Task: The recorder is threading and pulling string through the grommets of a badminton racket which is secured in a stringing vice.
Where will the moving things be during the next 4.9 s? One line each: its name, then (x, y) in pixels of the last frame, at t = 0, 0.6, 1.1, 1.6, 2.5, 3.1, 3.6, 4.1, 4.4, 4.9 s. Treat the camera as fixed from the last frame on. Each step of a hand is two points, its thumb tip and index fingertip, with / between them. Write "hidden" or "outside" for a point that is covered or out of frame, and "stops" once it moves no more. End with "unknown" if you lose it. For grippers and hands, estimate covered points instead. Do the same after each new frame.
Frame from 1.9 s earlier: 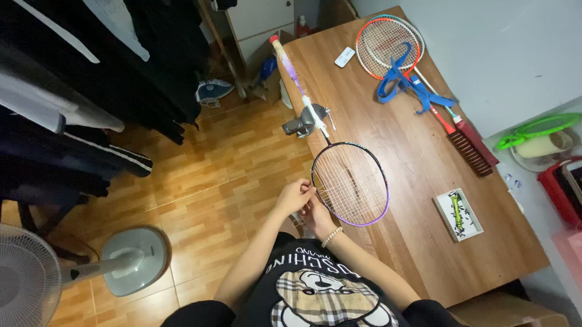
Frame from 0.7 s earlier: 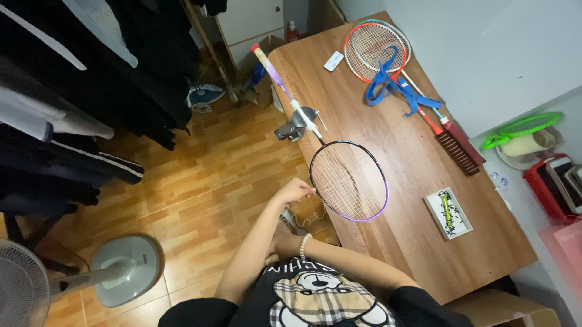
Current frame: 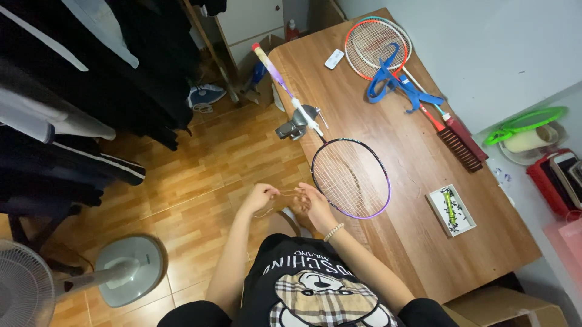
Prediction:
thin pale racket string: (286, 192) (262, 201) (253, 198) (303, 195) (293, 214) (301, 210) (306, 192) (331, 185) (330, 188) (327, 183)
left hand: (276, 190)/(278, 194) (227, 209)/(227, 210) (202, 204)/(200, 206) (301, 184)/(306, 184) (317, 189)/(316, 200) (316, 189)/(314, 198) (306, 187)/(309, 193) (312, 188)/(312, 194) (312, 196)/(310, 202) (332, 177)/(331, 183)
right hand: (308, 189)/(300, 184) (313, 186)/(302, 184) (314, 186)/(304, 183) (309, 189)/(300, 188) (264, 254)/(265, 263) (272, 234)/(267, 232) (318, 187)/(307, 184) (364, 174)/(357, 177) (356, 168)/(348, 175) (300, 200)/(297, 198)

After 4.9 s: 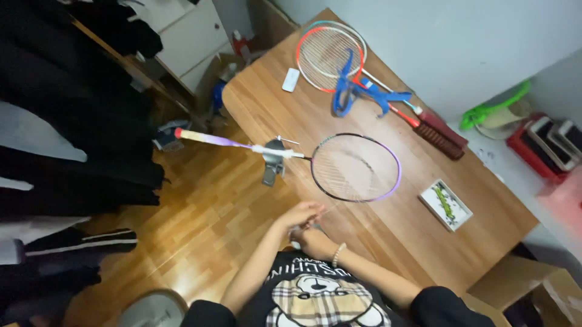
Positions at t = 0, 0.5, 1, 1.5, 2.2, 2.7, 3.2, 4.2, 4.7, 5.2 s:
thin pale racket string: (318, 215) (310, 220) (320, 211) (327, 216) (299, 215) (318, 208) (324, 208) (292, 209) (303, 221) (317, 220)
left hand: (322, 208)/(323, 213) (313, 200)/(315, 208) (313, 210)/(316, 215) (315, 225)/(318, 226) (265, 222)/(269, 219) (328, 194)/(334, 202) (328, 202)/(334, 197) (265, 221)/(270, 219) (269, 235)/(271, 231) (318, 211)/(325, 214)
right hand: (296, 243)/(293, 240) (298, 251)/(295, 246) (341, 206)/(328, 198) (339, 201)/(332, 206) (335, 197)/(327, 198) (316, 216)/(311, 212) (327, 221)/(316, 219) (333, 198)/(329, 191) (337, 199)/(332, 199) (308, 227)/(306, 228)

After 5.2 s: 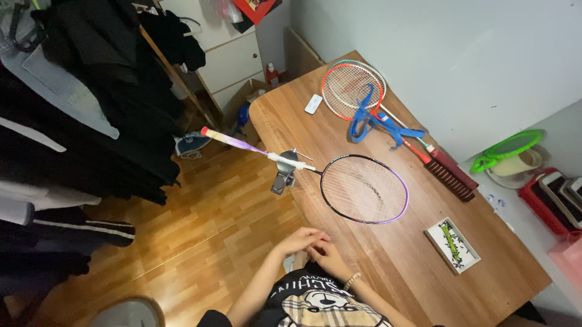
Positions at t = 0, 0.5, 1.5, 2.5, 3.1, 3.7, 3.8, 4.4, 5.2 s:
purple and black badminton racket: (322, 174) (322, 174) (320, 174) (313, 193) stops
thin pale racket string: (318, 243) (305, 247) (332, 233) (365, 199) (368, 196) (374, 191) (381, 193) (393, 191) (371, 166)
left hand: (321, 233)/(328, 239) (298, 243)/(302, 242) (318, 238)/(320, 226) (317, 252)/(316, 263) (295, 203)/(297, 202) (364, 195)/(363, 185) (370, 195)/(368, 190) (371, 195)/(369, 198) (362, 123)/(366, 128)
right hand: (308, 249)/(306, 250) (311, 248)/(310, 247) (392, 207)/(401, 199) (365, 200)/(368, 198) (370, 198)/(369, 196) (397, 181)/(394, 184) (403, 180)/(400, 182) (420, 180)/(422, 179) (368, 195)/(378, 179)

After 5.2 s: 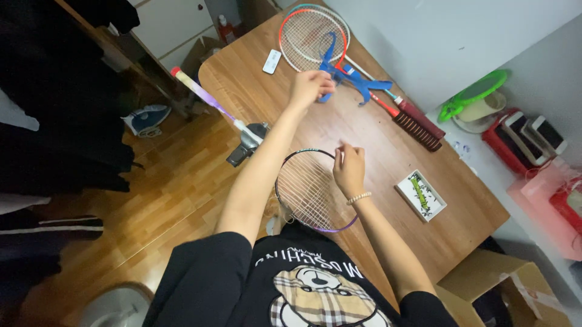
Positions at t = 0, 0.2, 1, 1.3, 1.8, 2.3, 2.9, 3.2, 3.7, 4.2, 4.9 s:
thin pale racket string: (337, 123) (328, 126) (358, 143) (344, 139) (337, 119) (416, 65) (332, 119) (332, 122) (395, 113) (342, 141) (327, 135)
left hand: (325, 77)/(330, 82) (306, 78)/(313, 79) (338, 150)/(334, 152) (340, 124)/(337, 127) (313, 83)/(311, 88) (342, 151)/(341, 150) (330, 90)/(329, 90) (320, 94)/(320, 95) (347, 156)/(345, 152) (335, 139)/(338, 139) (316, 108)/(314, 100)
right hand: (337, 153)/(345, 135) (337, 147)/(334, 148) (400, 106)/(397, 103) (338, 149)/(331, 148) (357, 133)/(350, 134) (425, 85)/(423, 86) (331, 149)/(334, 145) (341, 147)/(339, 150) (434, 98)/(431, 97) (338, 149)/(345, 139) (328, 162)/(328, 154)

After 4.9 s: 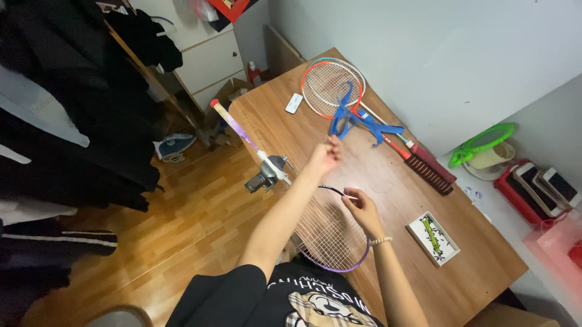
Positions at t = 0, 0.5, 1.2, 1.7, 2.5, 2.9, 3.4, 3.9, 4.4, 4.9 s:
purple and black badminton racket: (306, 202) (306, 202) (306, 202) (306, 202) (306, 202) (306, 202) (306, 202) (299, 200) (306, 189) (312, 181)
thin pale racket string: (344, 173) (367, 156) (385, 174) (355, 188) (383, 186) (413, 161) (350, 170) (425, 156) (425, 173) (425, 173)
left hand: (335, 146)/(333, 139) (326, 140)/(331, 135) (353, 183)/(355, 187) (349, 182)/(354, 185) (355, 208)/(354, 204) (350, 169)/(348, 173) (347, 126)/(350, 128) (316, 192)/(317, 186) (317, 185)/(319, 181) (319, 171)/(320, 160)
right hand: (344, 199)/(345, 191) (399, 155)/(395, 158) (388, 172)/(390, 163) (347, 192)/(346, 190) (404, 158)/(403, 159) (401, 190)/(414, 186) (346, 193)/(344, 195) (443, 151)/(433, 155) (364, 207)/(369, 198) (328, 237)/(325, 233)

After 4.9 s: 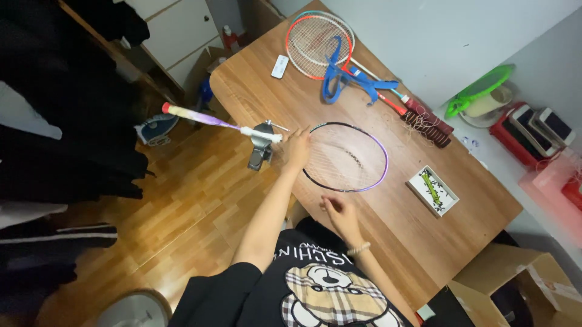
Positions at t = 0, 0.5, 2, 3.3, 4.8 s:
thin pale racket string: (420, 125) (331, 191) (291, 199) (241, 203) (247, 198)
left hand: (310, 136)/(310, 124) (285, 168)/(289, 167) (288, 191)/(293, 202) (197, 214)/(201, 214) (214, 198)/(225, 212)
right hand: (326, 201)/(323, 198) (336, 189)/(332, 188) (310, 196)/(301, 191) (298, 191)/(288, 191) (254, 231)/(251, 223)

